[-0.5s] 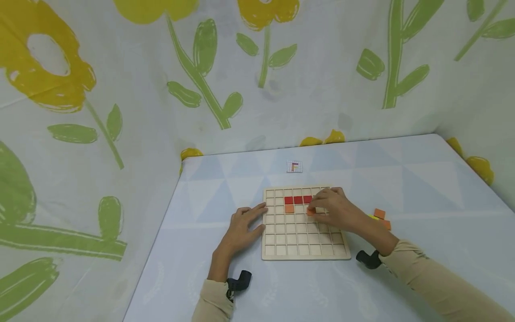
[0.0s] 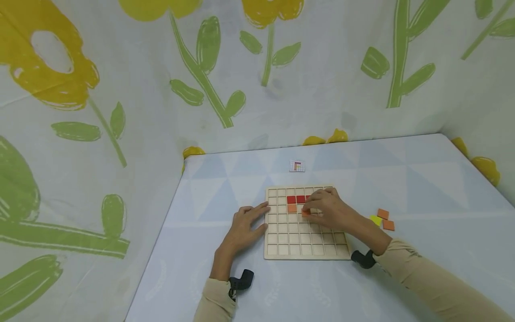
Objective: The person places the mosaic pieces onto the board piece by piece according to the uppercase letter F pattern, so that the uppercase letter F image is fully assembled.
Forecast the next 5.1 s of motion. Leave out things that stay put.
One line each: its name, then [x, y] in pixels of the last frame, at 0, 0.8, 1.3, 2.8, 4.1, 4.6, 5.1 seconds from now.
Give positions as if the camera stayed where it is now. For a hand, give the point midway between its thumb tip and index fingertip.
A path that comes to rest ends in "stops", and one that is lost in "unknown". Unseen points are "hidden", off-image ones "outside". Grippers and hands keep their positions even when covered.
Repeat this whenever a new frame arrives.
orange square tile: [306, 212] [295, 216] stops
right hand: [303, 217] [293, 220] [291, 221] [329, 216] [374, 221] [373, 224] [379, 222]

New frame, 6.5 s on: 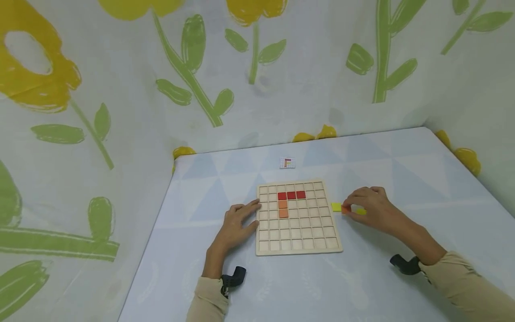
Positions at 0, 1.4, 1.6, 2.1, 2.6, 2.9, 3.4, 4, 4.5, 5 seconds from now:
orange square tile: [346, 209] [321, 211] [318, 212] [313, 214] [303, 217] [297, 221] [286, 223] stops
right hand: [346, 214] [321, 214] [317, 215] [311, 218] [300, 223] [293, 225] [283, 226] [283, 227] [303, 219] [324, 217]

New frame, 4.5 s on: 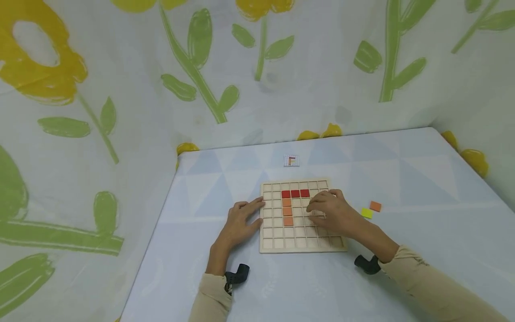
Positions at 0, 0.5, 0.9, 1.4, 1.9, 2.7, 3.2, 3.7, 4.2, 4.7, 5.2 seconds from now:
orange square tile: [375, 207] [375, 207] [375, 207] [376, 206] [376, 206] [364, 205] [346, 210] [333, 215] [320, 219] [307, 225] [297, 230]
right hand: [308, 218] [329, 216] [345, 213] [364, 210] [374, 209] [363, 209] [346, 214] [332, 219] [319, 224] [306, 230] [294, 233]

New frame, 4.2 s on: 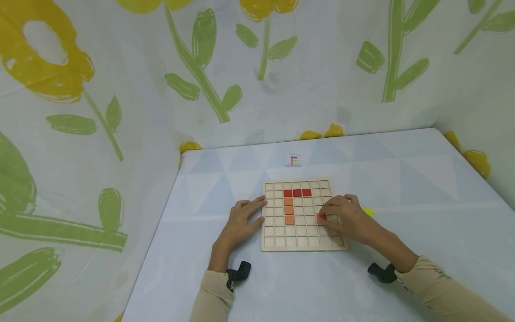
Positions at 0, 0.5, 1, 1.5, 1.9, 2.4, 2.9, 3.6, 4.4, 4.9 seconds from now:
orange square tile: [321, 218] [309, 224] [298, 228] [292, 230] stops
right hand: [320, 223] [307, 228] [295, 232] [291, 234] [290, 234] [290, 235] [310, 219] [340, 208] [345, 207] [340, 206]

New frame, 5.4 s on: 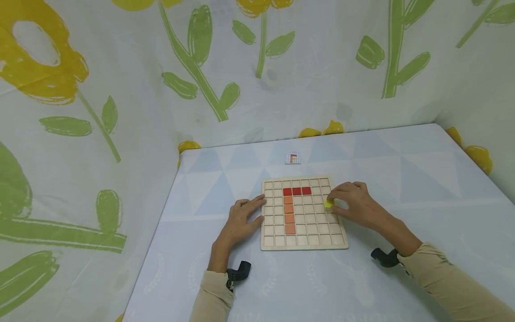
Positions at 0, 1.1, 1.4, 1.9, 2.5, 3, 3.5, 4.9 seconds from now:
yellow square tile: [328, 204] [306, 207] [301, 208] stops
right hand: [330, 206] [306, 210] [302, 210] [298, 211] [300, 210] [317, 209] [334, 208] [368, 211]

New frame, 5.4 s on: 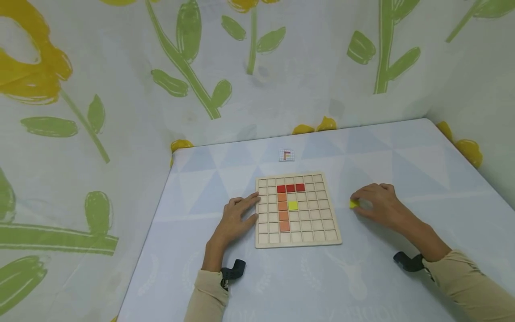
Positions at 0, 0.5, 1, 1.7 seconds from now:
yellow square tile: [353, 204] [344, 203] [331, 201] [317, 202]
right hand: [355, 206] [345, 205] [331, 203] [315, 205]

